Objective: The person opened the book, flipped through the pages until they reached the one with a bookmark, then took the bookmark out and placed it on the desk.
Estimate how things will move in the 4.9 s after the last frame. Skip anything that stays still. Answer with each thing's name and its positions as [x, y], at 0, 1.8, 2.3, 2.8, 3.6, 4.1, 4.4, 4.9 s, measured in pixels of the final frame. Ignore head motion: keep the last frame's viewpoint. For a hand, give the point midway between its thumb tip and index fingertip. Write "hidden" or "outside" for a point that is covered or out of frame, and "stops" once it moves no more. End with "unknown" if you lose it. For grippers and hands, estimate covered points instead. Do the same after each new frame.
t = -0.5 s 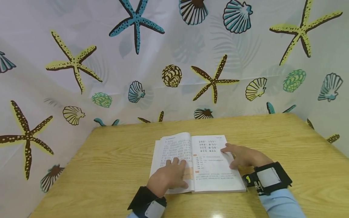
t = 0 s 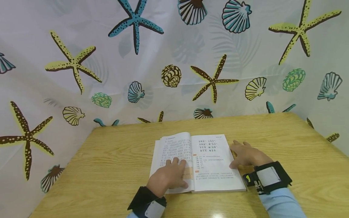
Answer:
right hand: [229, 155] [192, 161] [192, 165] [192, 165] [196, 164] [220, 158] [223, 156] unknown

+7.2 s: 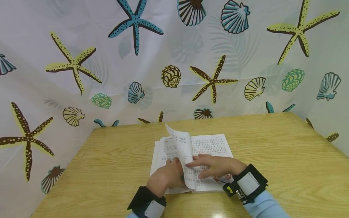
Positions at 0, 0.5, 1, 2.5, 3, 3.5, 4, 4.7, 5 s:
left hand: [188, 172] [184, 145] unknown
right hand: [191, 169] [192, 170] [192, 169] [223, 153] [223, 148] [224, 147] [218, 141] [193, 166] [192, 166]

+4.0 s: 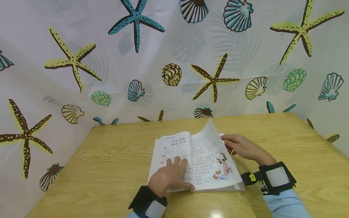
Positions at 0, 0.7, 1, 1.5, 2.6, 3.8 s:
left hand: [190, 171] [193, 171] [184, 152] [189, 171] stops
right hand: [219, 141] [193, 166] [193, 165] [193, 166] [224, 152] [227, 152]

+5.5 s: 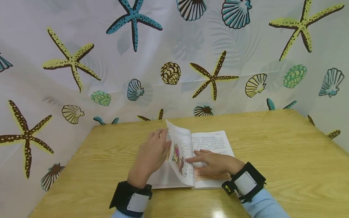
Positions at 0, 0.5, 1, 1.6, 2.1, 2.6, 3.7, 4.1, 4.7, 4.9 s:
left hand: [175, 140] [188, 169] [187, 170] [187, 169] [187, 169] [187, 169] [187, 170] [186, 162] [190, 164] [188, 168]
right hand: [191, 164] [192, 164] [198, 161] [221, 152] unknown

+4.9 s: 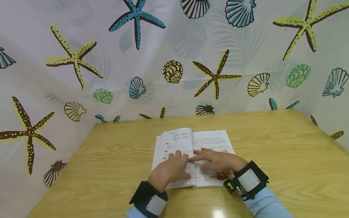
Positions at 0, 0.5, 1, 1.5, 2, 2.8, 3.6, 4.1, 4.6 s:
right hand: [194, 162] [211, 156] [228, 150] [231, 149] [228, 147] [228, 144] [202, 152] [193, 162] [193, 161]

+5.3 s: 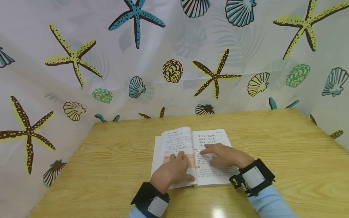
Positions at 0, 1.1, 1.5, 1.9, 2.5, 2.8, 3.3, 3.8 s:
left hand: [190, 166] [190, 166] [190, 166] [190, 166] [190, 166] [191, 164] [186, 150] [192, 162]
right hand: [204, 157] [227, 150] [227, 150] [225, 148] [214, 140] [198, 157] stops

